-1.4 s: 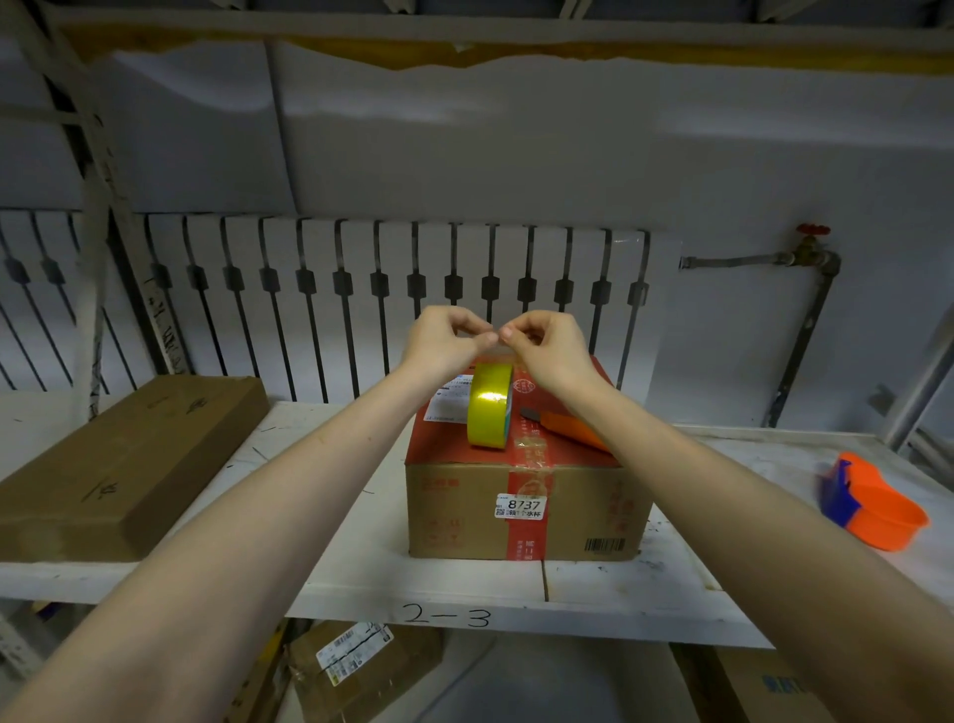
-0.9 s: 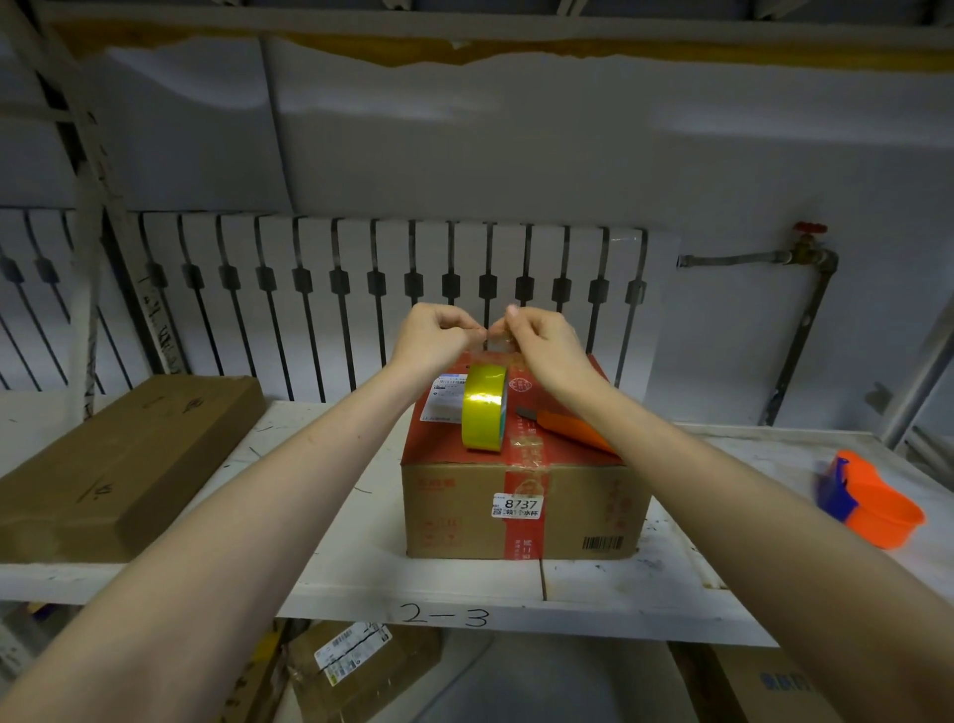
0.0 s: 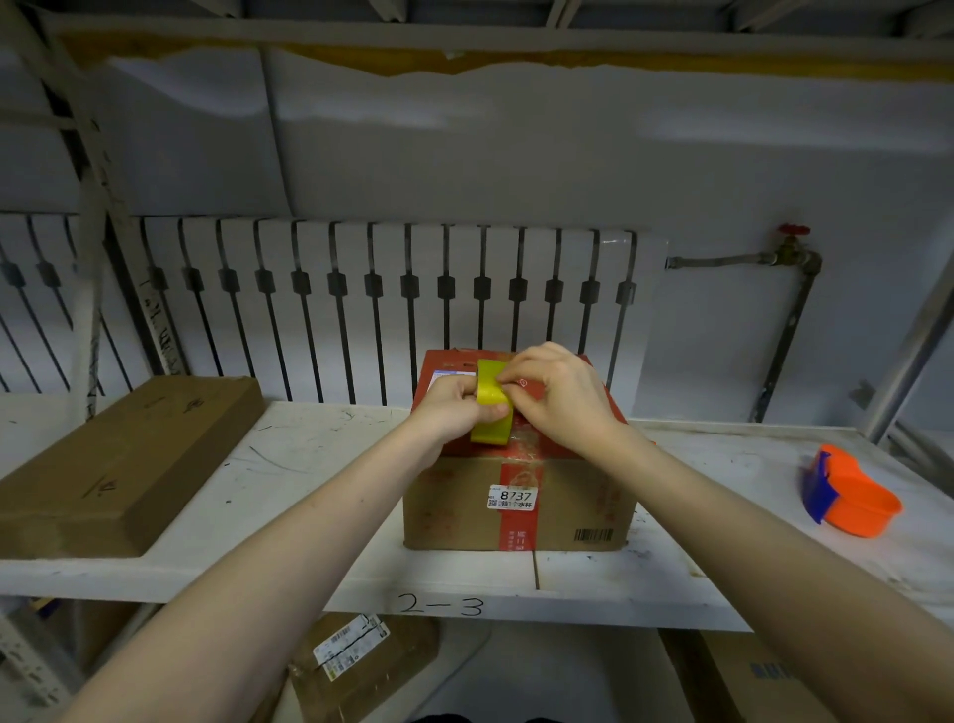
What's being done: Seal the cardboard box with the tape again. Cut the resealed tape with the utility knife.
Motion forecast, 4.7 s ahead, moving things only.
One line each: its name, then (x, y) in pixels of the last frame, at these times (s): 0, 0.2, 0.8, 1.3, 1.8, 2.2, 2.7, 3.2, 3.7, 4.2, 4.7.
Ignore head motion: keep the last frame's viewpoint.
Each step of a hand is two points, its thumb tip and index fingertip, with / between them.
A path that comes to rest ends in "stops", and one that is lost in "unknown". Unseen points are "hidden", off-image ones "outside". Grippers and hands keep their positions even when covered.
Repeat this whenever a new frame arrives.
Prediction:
yellow tape roll: (492, 402) (503, 400) (618, 423) (693, 418) (743, 477) (748, 494) stops
orange utility knife: (564, 428) (564, 428) (564, 428) (564, 428) (578, 445) (582, 445) (552, 417) (551, 413) (535, 413) (533, 421) (545, 427)
left hand: (509, 402)/(506, 389) (520, 399)/(518, 386) (608, 379)/(619, 387) (623, 355)/(632, 385) (594, 408)/(602, 410) (595, 418)/(601, 420) (549, 405)/(549, 397) (552, 363)/(588, 390) (527, 364)/(571, 390) (523, 376)/(569, 398) (537, 383)/(580, 405)
right hand: (504, 384)/(498, 379) (518, 392)/(510, 379) (642, 437)/(657, 383) (705, 459)/(703, 445) (741, 491)/(734, 481) (693, 414)/(687, 409) (585, 424)/(590, 420) (573, 388)/(544, 436) (544, 411)/(520, 439) (534, 436)/(518, 443) (552, 447)/(533, 443)

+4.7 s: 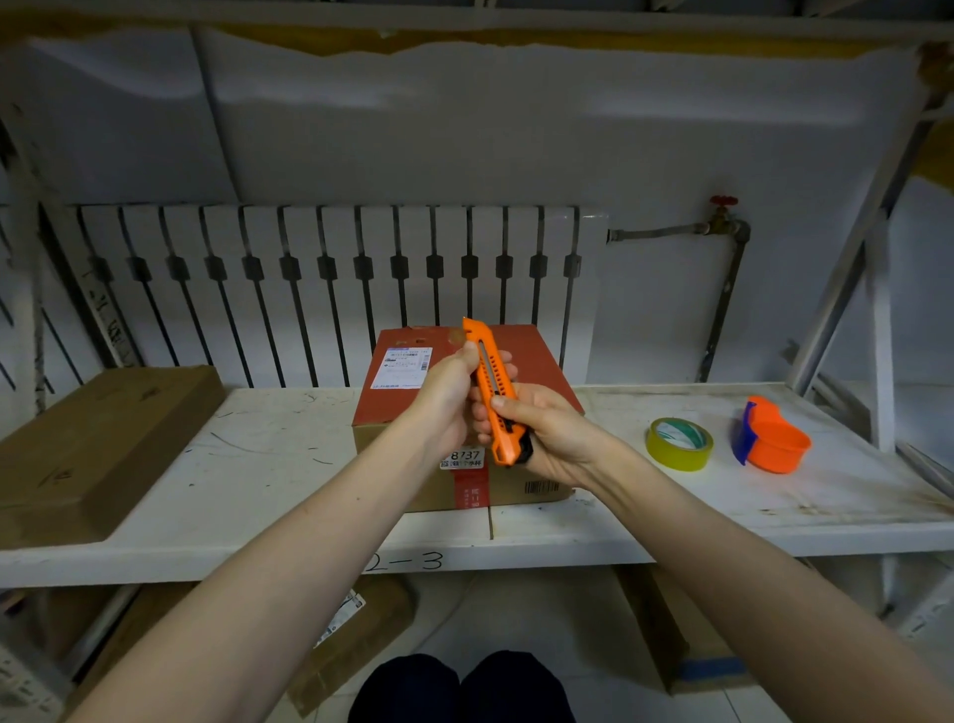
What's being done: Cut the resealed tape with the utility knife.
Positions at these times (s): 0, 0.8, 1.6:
orange utility knife: (493, 392) (574, 357) (610, 436)
left hand: (471, 343)/(510, 361) (507, 374)/(497, 365) (510, 412)/(507, 395)
right hand: (484, 398)/(467, 396) (581, 390)/(586, 400) (596, 454)/(625, 467)

